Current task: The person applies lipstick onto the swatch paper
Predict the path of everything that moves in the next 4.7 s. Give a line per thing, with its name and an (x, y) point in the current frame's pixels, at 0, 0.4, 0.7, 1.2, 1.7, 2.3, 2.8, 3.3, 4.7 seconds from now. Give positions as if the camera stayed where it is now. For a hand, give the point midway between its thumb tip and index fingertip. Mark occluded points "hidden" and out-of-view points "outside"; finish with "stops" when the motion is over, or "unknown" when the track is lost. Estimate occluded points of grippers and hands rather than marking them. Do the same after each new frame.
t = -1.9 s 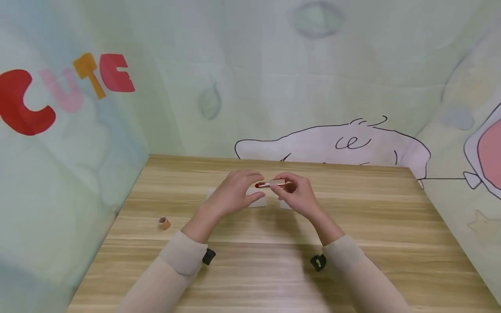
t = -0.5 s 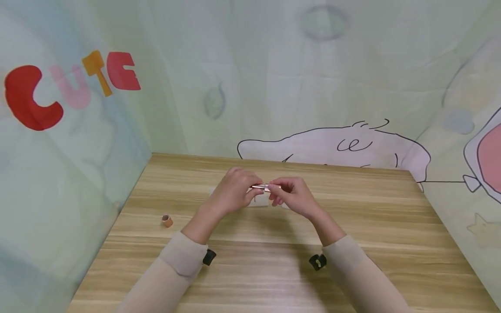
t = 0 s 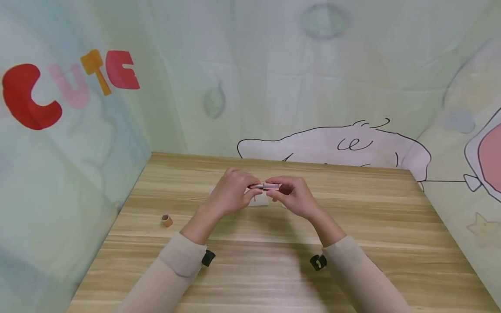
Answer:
left hand: (252, 189) (253, 187) (253, 187) (252, 186) (252, 186) (232, 185) (204, 190) (179, 198) (164, 219)

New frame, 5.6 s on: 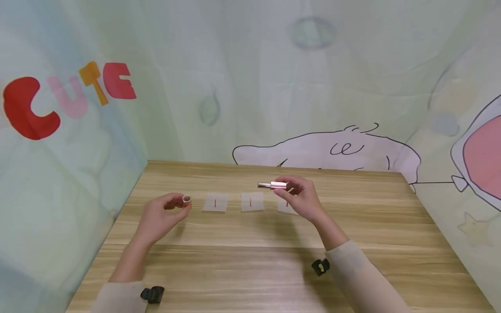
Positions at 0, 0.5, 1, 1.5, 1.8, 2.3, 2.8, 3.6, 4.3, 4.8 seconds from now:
rose gold lipstick cap: (186, 201) (203, 191) (224, 184) (234, 184) (240, 183) (249, 184) (248, 187) (257, 189) (263, 186) (273, 183)
left hand: (183, 203) (199, 193) (218, 188) (228, 187) (235, 187) (241, 188) (243, 190) (250, 192) (260, 189) (268, 185)

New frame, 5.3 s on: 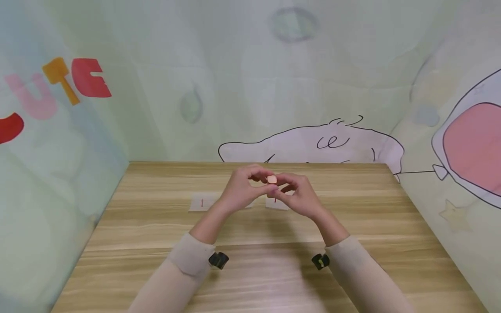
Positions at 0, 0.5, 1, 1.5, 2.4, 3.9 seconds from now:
rose gold lipstick tube: (271, 192) (282, 193) (291, 196) (298, 201) (306, 206) (305, 210)
rose gold lipstick cap: (272, 181) (285, 182) (294, 185) (302, 190) (312, 196) (309, 201)
left hand: (267, 181) (280, 183) (289, 186) (295, 190) (304, 196) (295, 193)
right hand: (259, 188) (271, 187) (280, 191) (288, 194) (297, 198) (299, 196)

